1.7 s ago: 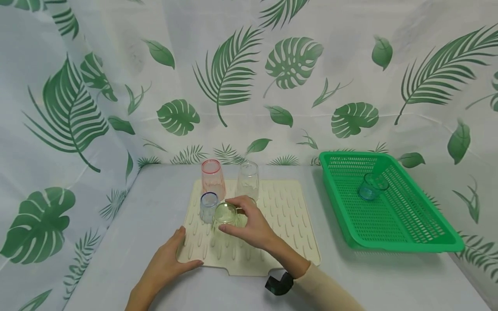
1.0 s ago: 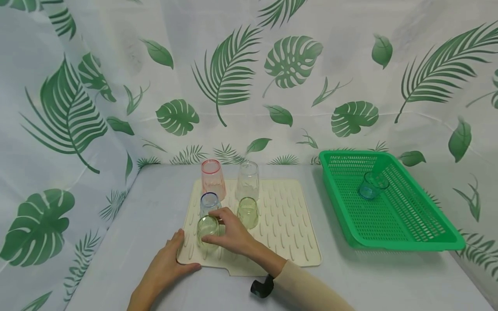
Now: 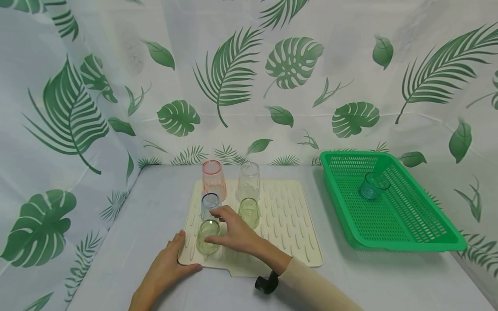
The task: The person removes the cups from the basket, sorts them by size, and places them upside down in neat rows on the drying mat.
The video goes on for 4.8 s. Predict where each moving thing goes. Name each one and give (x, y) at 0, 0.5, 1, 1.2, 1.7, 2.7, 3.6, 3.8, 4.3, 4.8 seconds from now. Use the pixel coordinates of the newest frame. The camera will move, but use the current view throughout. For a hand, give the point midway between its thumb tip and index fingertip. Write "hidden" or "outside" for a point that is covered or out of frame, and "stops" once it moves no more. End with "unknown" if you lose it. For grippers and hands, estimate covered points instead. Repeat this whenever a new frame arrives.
wide blue translucent cup: (373, 187) (373, 187) (373, 187) (373, 187) (373, 187) (373, 187) (370, 187) (371, 187) (370, 175) (371, 160)
right hand: (216, 225) (230, 208) (273, 171) (294, 157) (336, 145) (386, 163) (384, 183) (384, 183) (384, 165) (384, 151)

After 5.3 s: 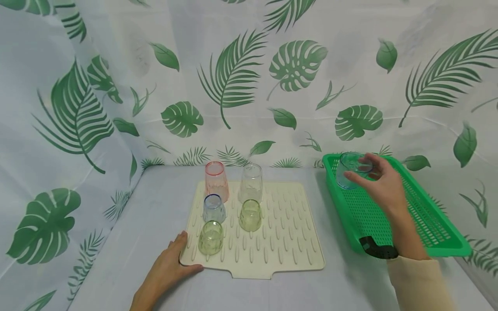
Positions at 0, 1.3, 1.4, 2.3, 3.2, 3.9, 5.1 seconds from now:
wide blue translucent cup: (352, 170) (297, 205) (294, 206) (267, 228) (259, 237) (256, 232) (260, 230)
left hand: (203, 248) (198, 236) (197, 231) (253, 226) (267, 234) (257, 232) (209, 232)
right hand: (363, 163) (304, 201) (301, 203) (274, 224) (268, 237) (272, 236) (268, 224)

